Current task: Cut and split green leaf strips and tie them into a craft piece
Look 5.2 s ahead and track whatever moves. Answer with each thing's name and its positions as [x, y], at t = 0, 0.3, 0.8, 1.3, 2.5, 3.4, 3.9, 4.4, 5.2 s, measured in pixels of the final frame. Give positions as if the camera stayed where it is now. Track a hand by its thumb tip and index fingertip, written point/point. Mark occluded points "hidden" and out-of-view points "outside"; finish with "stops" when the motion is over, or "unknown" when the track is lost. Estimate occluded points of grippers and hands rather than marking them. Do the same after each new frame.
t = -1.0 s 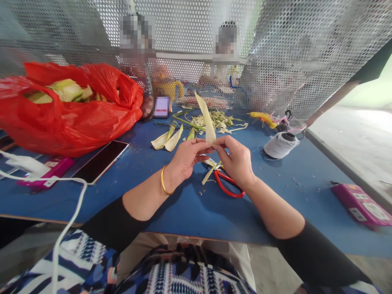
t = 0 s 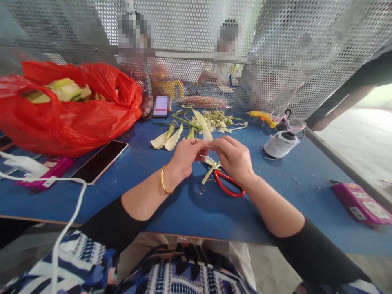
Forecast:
pale green husk leaf: [204, 127] [205, 131] [206, 120] [203, 124] [202, 127] [201, 127] [201, 129] [199, 128] [219, 134]
right hand: [217, 146]/[209, 148] [216, 145]/[210, 149] [217, 144]/[218, 147] [215, 145]/[212, 147] [215, 145]/[212, 150] [215, 145]/[213, 147] [216, 144]/[217, 147] [216, 144]/[213, 148] [212, 147]/[215, 151]

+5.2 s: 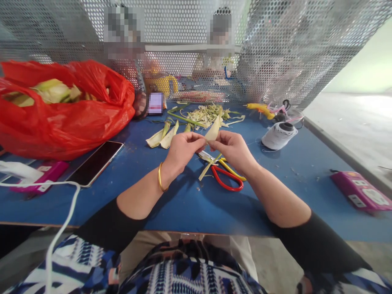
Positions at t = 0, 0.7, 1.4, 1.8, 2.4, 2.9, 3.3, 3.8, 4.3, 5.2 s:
pale green husk leaf: [214, 128] [208, 128] [202, 128] [206, 115] [198, 114] [204, 117] [202, 122] [200, 129] [207, 144] [199, 144]
red and yellow scissors: [219, 168] [219, 168] [252, 171] [292, 151] [235, 142] [233, 145] [234, 146] [236, 148] [240, 152] [214, 171]
left hand: [210, 140]/[206, 142] [201, 139]/[200, 141] [199, 140]/[199, 142] [206, 132]/[203, 133] [201, 129]/[201, 129] [204, 134]/[205, 133] [205, 136]/[206, 135] [205, 136]/[205, 137] [193, 126]/[195, 128] [189, 126]/[191, 128]
right hand: [208, 142]/[211, 146] [230, 167]/[232, 163] [268, 174]/[255, 167] [275, 163]/[274, 151] [226, 158]/[228, 148] [225, 158]/[223, 149] [225, 158]/[225, 160] [227, 158]/[226, 156] [239, 158]/[231, 151] [207, 148]/[207, 150]

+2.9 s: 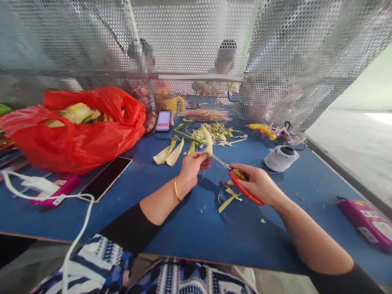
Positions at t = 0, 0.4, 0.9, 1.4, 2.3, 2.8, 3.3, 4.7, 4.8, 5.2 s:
pale green husk leaf: [208, 140] [205, 145] [203, 151] [209, 166] [202, 166] [259, 173] [272, 182] stops
red and yellow scissors: [233, 172] [234, 174] [236, 176] [241, 178] [215, 198] stops
cross-shaped leaf strip craft: [233, 196] [233, 196] [233, 196] [233, 196] [233, 196] [233, 196] [227, 207] [238, 207] [238, 207] [241, 202]
left hand: [207, 155]/[208, 155] [208, 157]/[209, 157] [208, 157]/[208, 158] [197, 148]/[199, 151] [193, 148]/[195, 150] [213, 171]/[213, 173] [221, 175]/[220, 174] [222, 174]/[219, 172] [221, 173]/[218, 171] [221, 170]/[218, 168]
right hand: [227, 181]/[225, 170] [227, 181]/[227, 181] [228, 180]/[228, 177] [241, 180]/[233, 171] [209, 167]/[209, 169] [263, 183]/[260, 183] [233, 198]/[233, 194] [256, 209]/[261, 210] [257, 203]/[260, 204] [230, 201]/[239, 206]

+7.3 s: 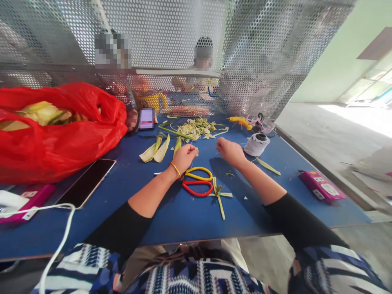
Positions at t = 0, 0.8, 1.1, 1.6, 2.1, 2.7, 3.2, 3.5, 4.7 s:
red and yellow scissors: [189, 179] [189, 179] [189, 179] [189, 179] [189, 179] [185, 181] [192, 177] [242, 172] [236, 167]
white thread spool: [257, 145] [257, 145] [257, 145] [246, 145] [247, 144] [253, 142] stops
small pale leaf piece with thread: [197, 153] hidden hidden [195, 152] [185, 144] [183, 146] [184, 145] [185, 145] [192, 152]
left hand: [196, 152]/[196, 155] [199, 157]/[195, 158] [197, 155]/[199, 157] [195, 152]/[193, 153] [185, 144]/[182, 145] [186, 145]/[180, 146] [187, 145]/[180, 145] [187, 144]/[180, 146] [195, 151]/[189, 152]
right hand: [216, 148]/[216, 148] [190, 168]/[192, 170] [193, 172]/[191, 172] [238, 141]/[253, 141] [243, 143]/[248, 134] [196, 187]/[192, 176] [207, 176]/[192, 167] [242, 176]/[235, 170] [237, 170]/[239, 167]

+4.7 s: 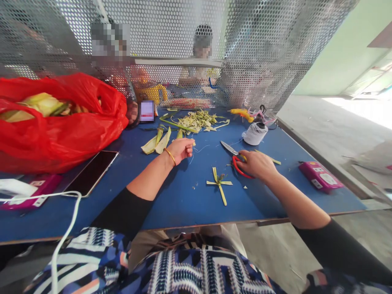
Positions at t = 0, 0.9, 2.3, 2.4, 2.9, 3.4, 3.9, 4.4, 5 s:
red and yellow scissors: [238, 158] [247, 162] stops
cross-shaped leaf strip craft: [219, 183] [219, 183] [219, 183] [219, 183] [221, 183] [206, 142] [208, 140] [206, 145] [208, 145]
small pale leaf piece with thread: [194, 143] [202, 146] [208, 148] [207, 148] [214, 143] [215, 142] [212, 143] [221, 133] [213, 145]
left hand: [196, 142]/[191, 142] [206, 145]/[201, 147] [208, 148]/[206, 151] [208, 148]/[206, 151] [223, 184]/[221, 182] [205, 143]/[207, 141] [204, 146]/[204, 139] [209, 141]/[209, 142] [210, 145]/[209, 143]
right hand: [238, 161]/[240, 159] [208, 152]/[206, 146] [208, 148]/[208, 150] [208, 149]/[208, 151] [215, 143]/[216, 145] [216, 142]/[218, 145] [214, 144]/[214, 145] [221, 136]/[223, 137] [213, 144]/[214, 147]

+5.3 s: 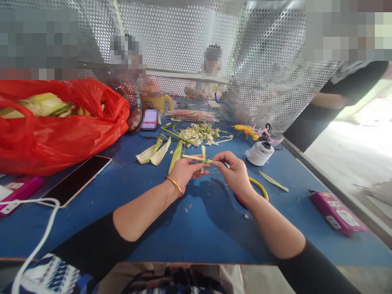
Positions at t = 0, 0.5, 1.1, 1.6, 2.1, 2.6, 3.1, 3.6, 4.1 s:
cross-shaped leaf strip craft: [203, 160] [206, 158] [203, 162] [208, 165] [210, 167] [210, 167] [205, 165] [206, 166] [208, 169]
left hand: [211, 164]/[205, 157] [201, 160]/[204, 156] [203, 158]/[204, 158] [214, 167]/[209, 162] [217, 173]/[212, 165] [217, 168]/[212, 167] [208, 163]/[205, 163] [213, 168]/[209, 168] [212, 173]/[210, 174]
right hand: [213, 161]/[213, 164] [213, 162]/[214, 166] [210, 165]/[211, 167] [209, 165]/[211, 167] [208, 167]/[213, 169] [208, 167]/[214, 169] [213, 166]/[206, 166] [209, 166]/[209, 172] [208, 168]/[210, 172]

